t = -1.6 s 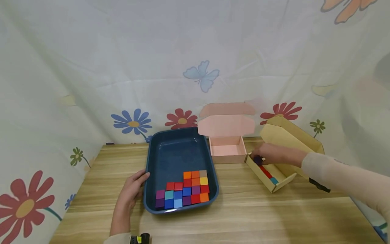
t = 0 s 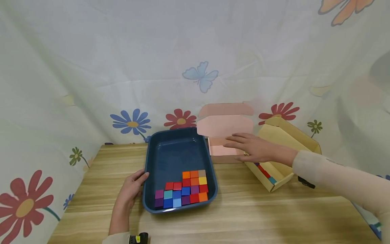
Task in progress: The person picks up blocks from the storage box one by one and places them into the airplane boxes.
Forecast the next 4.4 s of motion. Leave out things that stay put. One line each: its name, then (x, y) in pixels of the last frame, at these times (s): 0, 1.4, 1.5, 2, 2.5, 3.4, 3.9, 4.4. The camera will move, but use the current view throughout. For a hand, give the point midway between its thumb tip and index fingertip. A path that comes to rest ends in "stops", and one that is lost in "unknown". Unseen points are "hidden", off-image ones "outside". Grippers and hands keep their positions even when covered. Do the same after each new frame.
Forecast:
red block: (169, 186) (169, 186) (169, 186) (169, 186) (168, 187) (171, 179) (183, 167) (200, 156)
right hand: (226, 151) (171, 174) (169, 177) (163, 183) (165, 190) (168, 182) (179, 169) (196, 157)

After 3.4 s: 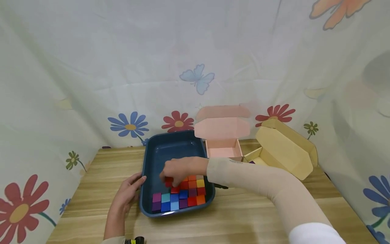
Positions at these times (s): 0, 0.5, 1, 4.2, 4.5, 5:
red block: (169, 182) (180, 169) (198, 157) (256, 162) stops
right hand: (165, 184) (177, 171) (194, 159) unknown

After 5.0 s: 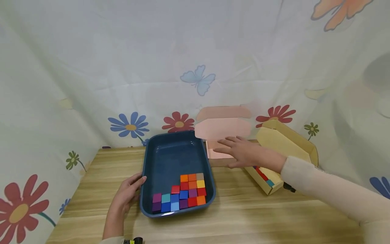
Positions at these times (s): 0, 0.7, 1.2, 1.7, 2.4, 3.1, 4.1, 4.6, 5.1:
red block: (175, 189) (175, 189) (175, 189) (174, 190) (175, 190) (185, 167) (243, 150) (254, 154) (260, 158)
right hand: (216, 157) (181, 170) (168, 187) (172, 191) (173, 192) (181, 169) (237, 152) (251, 155) (255, 158)

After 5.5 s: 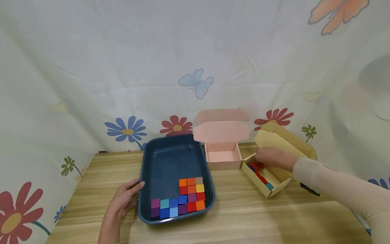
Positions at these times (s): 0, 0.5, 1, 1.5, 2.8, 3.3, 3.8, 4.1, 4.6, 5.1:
purple block: (155, 203) (155, 203) (155, 203) (155, 203) (155, 203) (155, 203) (155, 203) (155, 203) (160, 196) (187, 177)
right hand: (253, 164) (252, 166) (248, 159) (225, 154) (163, 186) (154, 198) (149, 205) (150, 207) (156, 198) (181, 180)

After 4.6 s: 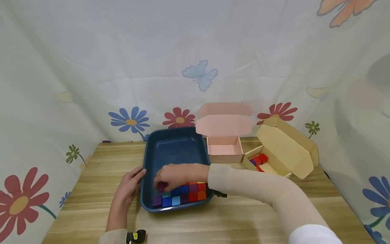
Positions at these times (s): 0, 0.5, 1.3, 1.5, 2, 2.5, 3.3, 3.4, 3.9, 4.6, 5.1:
purple block: (162, 186) (188, 169) (220, 155) (231, 154) (253, 151) (264, 160) (265, 167) stops
right hand: (157, 188) (182, 171) (214, 158) (225, 156) (247, 154) (256, 163) (254, 165) (253, 165) (252, 165) (230, 154) (196, 162)

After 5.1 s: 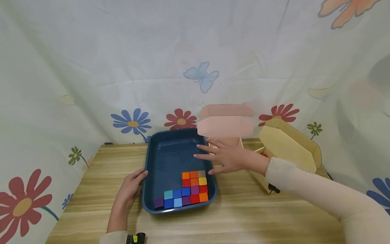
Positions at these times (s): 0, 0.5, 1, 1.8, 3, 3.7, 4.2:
dark purple block: (159, 203) (159, 203) (159, 203) hidden (176, 187) (196, 168) (222, 158)
right hand: (198, 164) (170, 191) (157, 202) (158, 207) (171, 190) (191, 171) (216, 160)

